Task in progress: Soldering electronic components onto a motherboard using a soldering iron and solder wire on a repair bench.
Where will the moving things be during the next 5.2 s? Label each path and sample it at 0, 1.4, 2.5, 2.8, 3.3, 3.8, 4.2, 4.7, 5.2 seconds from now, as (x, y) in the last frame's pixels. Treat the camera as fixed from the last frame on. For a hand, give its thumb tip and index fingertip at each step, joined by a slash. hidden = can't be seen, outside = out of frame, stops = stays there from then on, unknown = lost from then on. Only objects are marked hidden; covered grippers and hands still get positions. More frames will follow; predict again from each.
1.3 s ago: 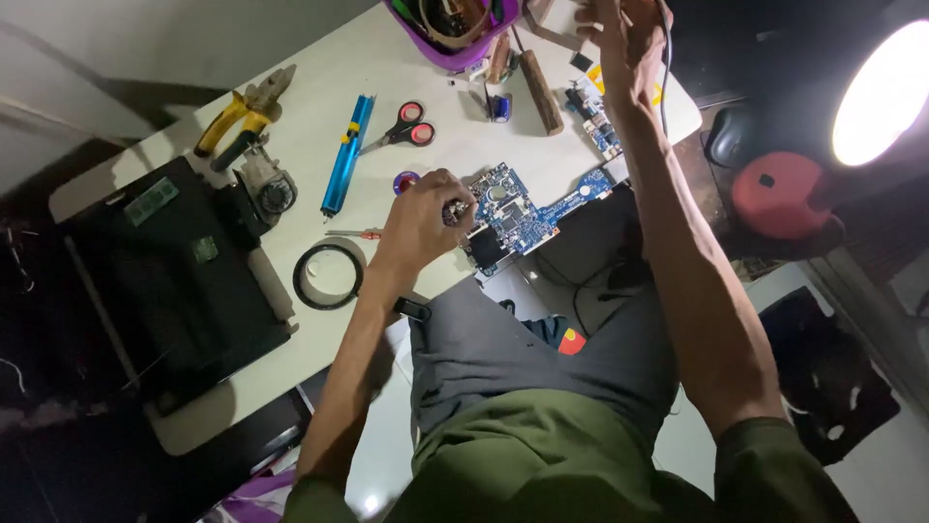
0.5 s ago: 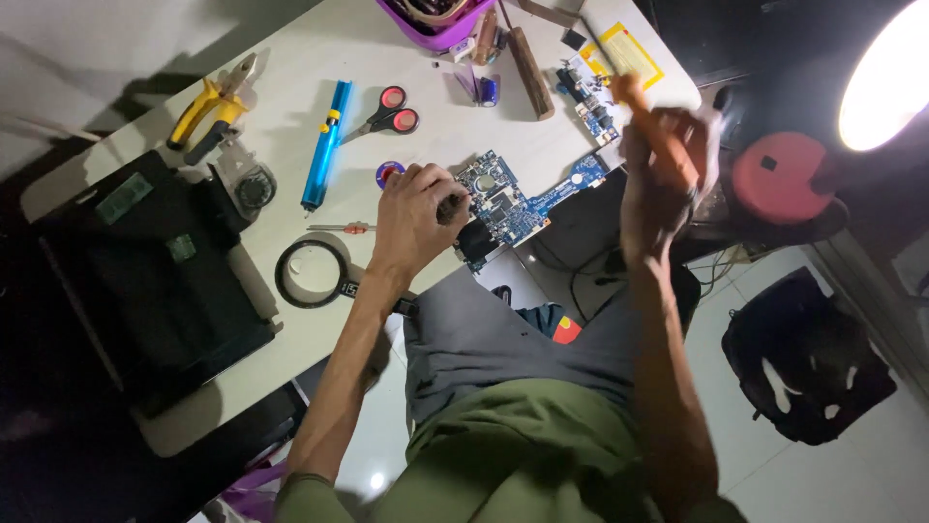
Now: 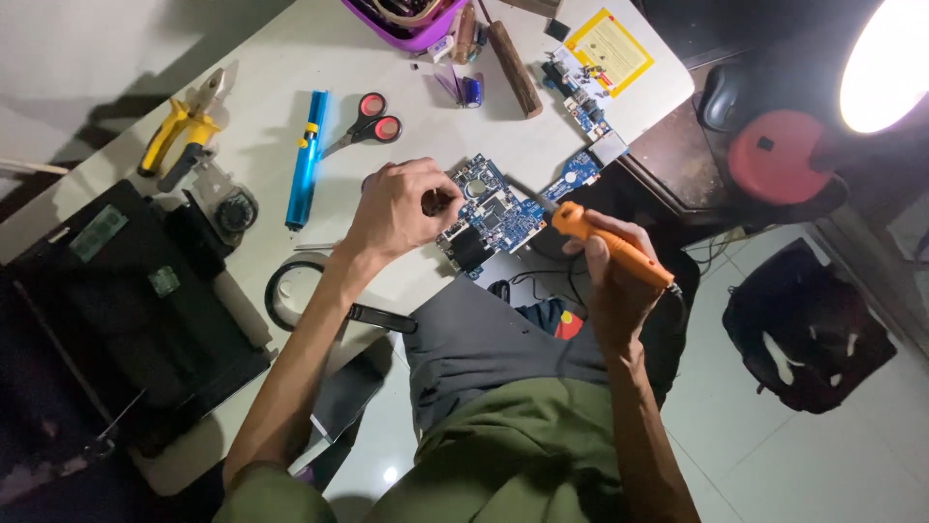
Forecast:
orange soldering iron: (584, 228) (615, 175) (628, 148) (615, 172) (597, 201) (594, 203) (581, 208) (600, 202) (597, 198)
blue motherboard: (502, 215) (503, 212) (515, 198) (516, 197) (510, 198) (514, 184) (498, 189) stops
left hand: (458, 201)/(456, 200) (452, 198)/(445, 199) (464, 188)/(463, 186) (454, 195)/(449, 197) (462, 187)/(461, 191) (466, 169)/(462, 174) (455, 171)/(453, 172) stops
right hand: (594, 235)/(595, 209) (659, 178)/(622, 179) (667, 147)/(624, 146) (657, 172)/(621, 170) (637, 205)/(614, 188) (629, 205)/(604, 188) (620, 211)/(592, 195) (607, 204)/(608, 189) (610, 195)/(601, 182)

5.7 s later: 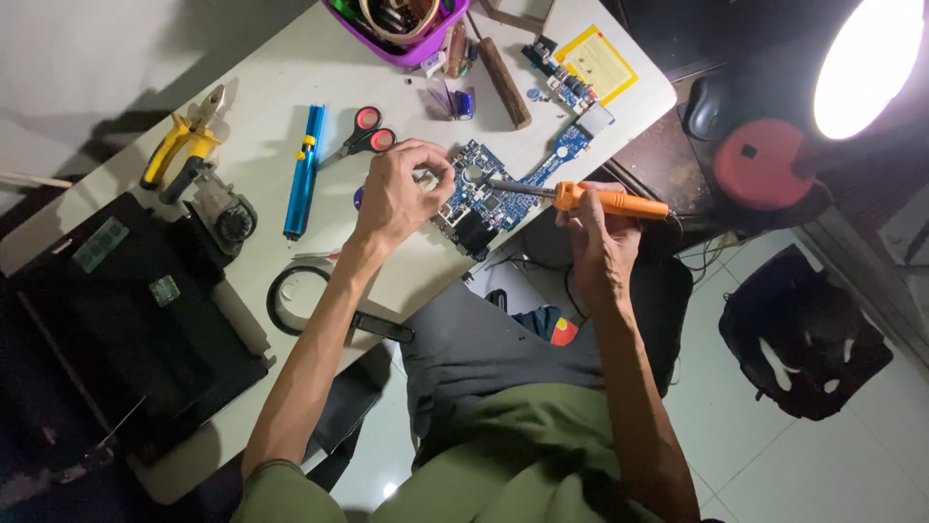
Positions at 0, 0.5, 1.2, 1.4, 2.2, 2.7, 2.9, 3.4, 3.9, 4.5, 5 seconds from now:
orange soldering iron: (576, 196) (570, 198) (560, 193) (559, 194) (558, 178) (555, 182) (551, 187) stops
left hand: (451, 176)/(450, 178) (447, 186)/(445, 186) (443, 198)/(440, 194) (445, 195)/(441, 194) stops
right hand: (591, 191)/(583, 180) (581, 196)/(572, 183) (566, 193)/(570, 177) (563, 193)/(568, 178) (572, 169)/(567, 162) (568, 172)/(566, 165) (563, 176)/(563, 173) (566, 173)/(565, 169) (566, 171)/(561, 168) (560, 173)/(558, 170) (558, 173)/(555, 169)

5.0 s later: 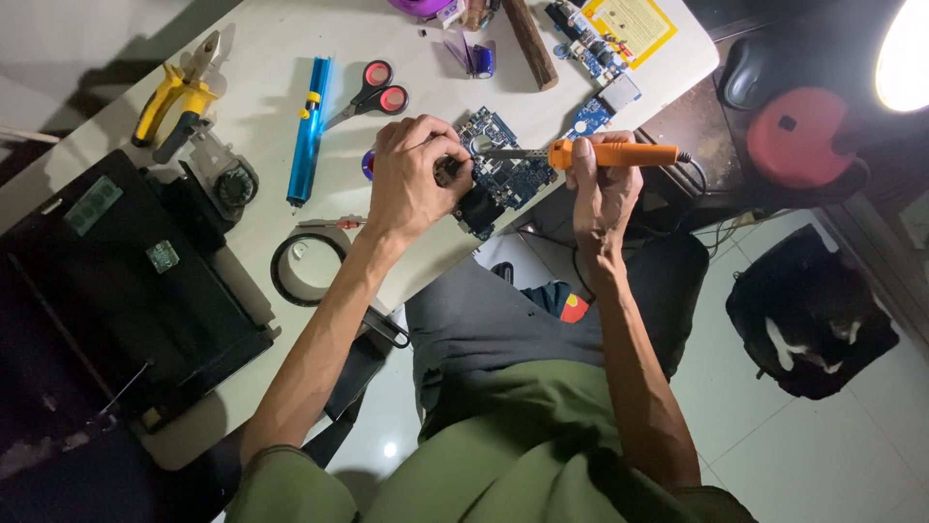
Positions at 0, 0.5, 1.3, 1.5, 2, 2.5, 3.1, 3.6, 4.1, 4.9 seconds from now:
orange soldering iron: (572, 154) (570, 153) (570, 155) (571, 154) (570, 154) (570, 154) (572, 153) (569, 153) (574, 151) (588, 143)
left hand: (467, 161)/(462, 163) (466, 162)/(460, 165) (465, 162)/(460, 163) (465, 162)/(458, 162) (465, 163)/(460, 164) (466, 163)/(460, 163) (465, 163)/(460, 160) (463, 163)/(459, 163) (464, 163)/(460, 161) (419, 130)/(406, 125)
right hand: (585, 143)/(581, 139) (583, 143)/(581, 140) (583, 142)/(582, 139) (584, 142)/(581, 142) (582, 141)/(580, 142) (584, 143)/(581, 142) (584, 139)/(581, 141) (582, 140)/(581, 139) (587, 139)/(585, 137) (607, 135)/(602, 138)

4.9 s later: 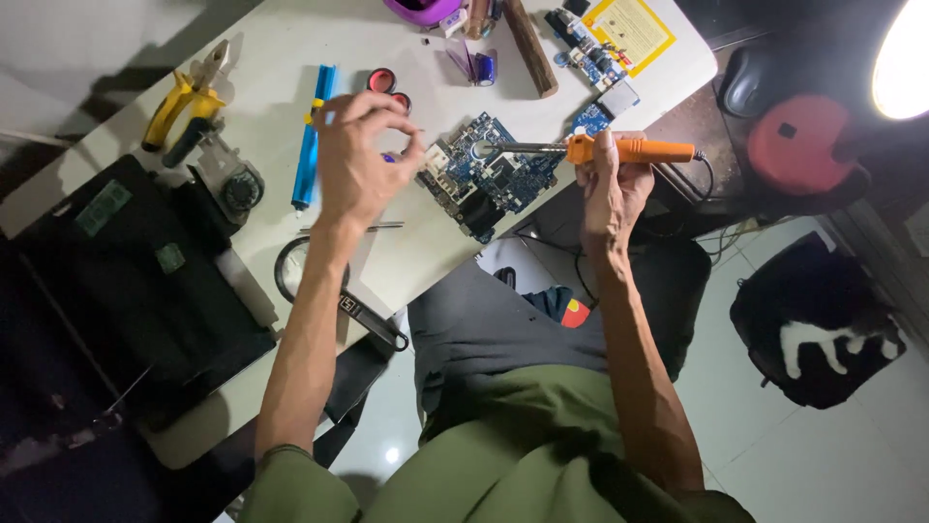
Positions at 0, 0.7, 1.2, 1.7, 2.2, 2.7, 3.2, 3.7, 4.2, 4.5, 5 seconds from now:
orange soldering iron: (589, 148) (594, 148) (596, 148) (618, 197) (628, 197) (602, 193) (595, 194) (579, 184) (573, 175) (571, 169) (566, 170)
blue desoldering pump: (312, 137) (319, 128) (314, 133) (312, 104) (309, 123) stops
purple solder wire spool: (386, 163) (386, 163) (386, 163) (386, 163) (386, 163) (384, 160) (434, 148) (434, 154) stops
left hand: (423, 135)/(410, 130) (370, 131)/(365, 131) (333, 143)/(303, 120) (315, 122)/(304, 99) (401, 186)/(373, 132) (412, 157)/(403, 138) (449, 149)/(453, 148) (454, 150)/(449, 147) stops
right hand: (607, 140)/(603, 143) (611, 139)/(605, 141) (617, 135)/(605, 142) (637, 193)/(627, 186) (646, 197)/(649, 190) (617, 188)/(619, 179) (606, 189)/(611, 179) (589, 183)/(589, 173) (588, 172)/(586, 162) (585, 161)/(584, 154) (577, 161)/(578, 154)

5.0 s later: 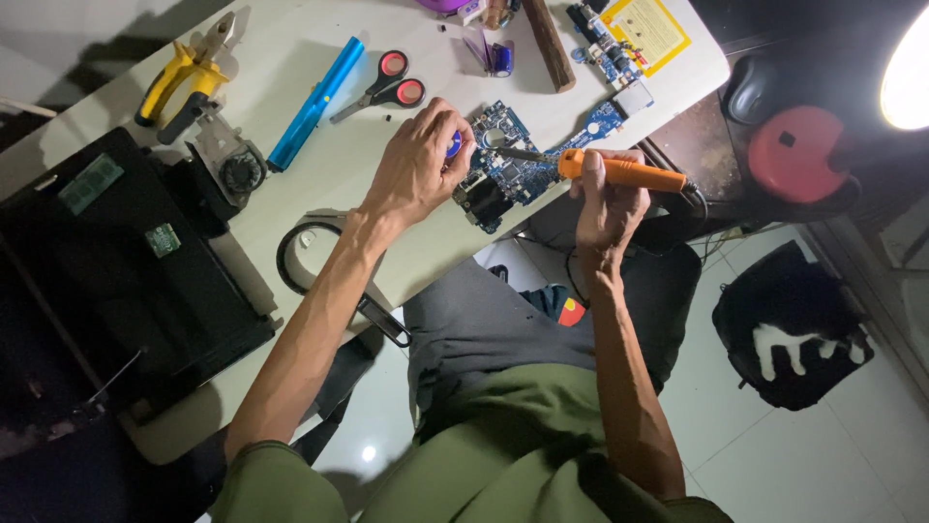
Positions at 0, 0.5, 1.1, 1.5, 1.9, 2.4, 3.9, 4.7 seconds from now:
purple solder wire spool: (451, 144) (452, 144) (452, 144) (451, 144) (412, 127) (369, 170) hidden (356, 173)
tiny black electronic component: (388, 118) (388, 118) (388, 118) (388, 118) (388, 118) (388, 118) (386, 117) (479, 149)
left hand: (468, 145)/(465, 141) (470, 146)/(465, 141) (470, 144)/(466, 140) (469, 144)/(466, 140) (437, 113)/(427, 114) (388, 169)/(386, 166) (379, 121)/(381, 119) (472, 158)/(476, 153)
right hand: (593, 157)/(593, 151) (592, 156)/(592, 151) (590, 157)/(591, 149) (592, 158)/(592, 153) (610, 157)/(615, 154) (616, 147)/(603, 146) stops

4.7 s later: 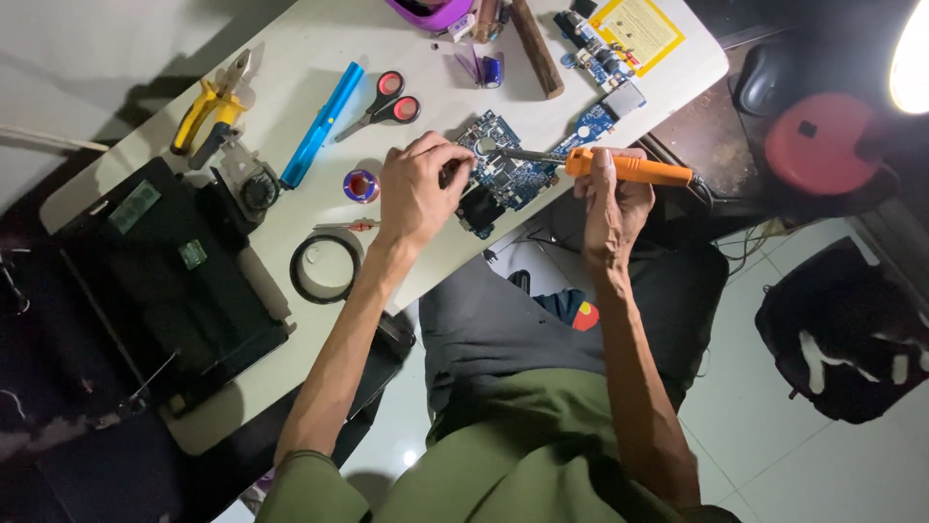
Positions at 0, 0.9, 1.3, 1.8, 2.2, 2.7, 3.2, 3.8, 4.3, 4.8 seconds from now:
orange soldering iron: (589, 163) (590, 161) (580, 151) (605, 143) (639, 176) (638, 201) (641, 196) (631, 189) (589, 204) (566, 205)
blue motherboard: (501, 170) (501, 170) (501, 170) (501, 170) (501, 170) (502, 178) (518, 177) (511, 160) stops
left hand: (467, 165)/(471, 160) (466, 160)/(471, 158) (472, 163)/(468, 161) (472, 168)/(470, 162) (463, 159)/(463, 159) (502, 188)/(455, 106) (528, 229)/(480, 108) (505, 207)/(474, 95) (477, 159)/(475, 142) (477, 148)/(472, 143)
right hand: (602, 151)/(594, 149) (604, 151)/(595, 150) (593, 140)/(586, 137) (619, 138)/(617, 125) (638, 186)/(660, 156) (627, 215)/(660, 182) (634, 211)/(663, 181) (625, 206)/(651, 173) (582, 213)/(612, 186) (557, 213)/(584, 186)

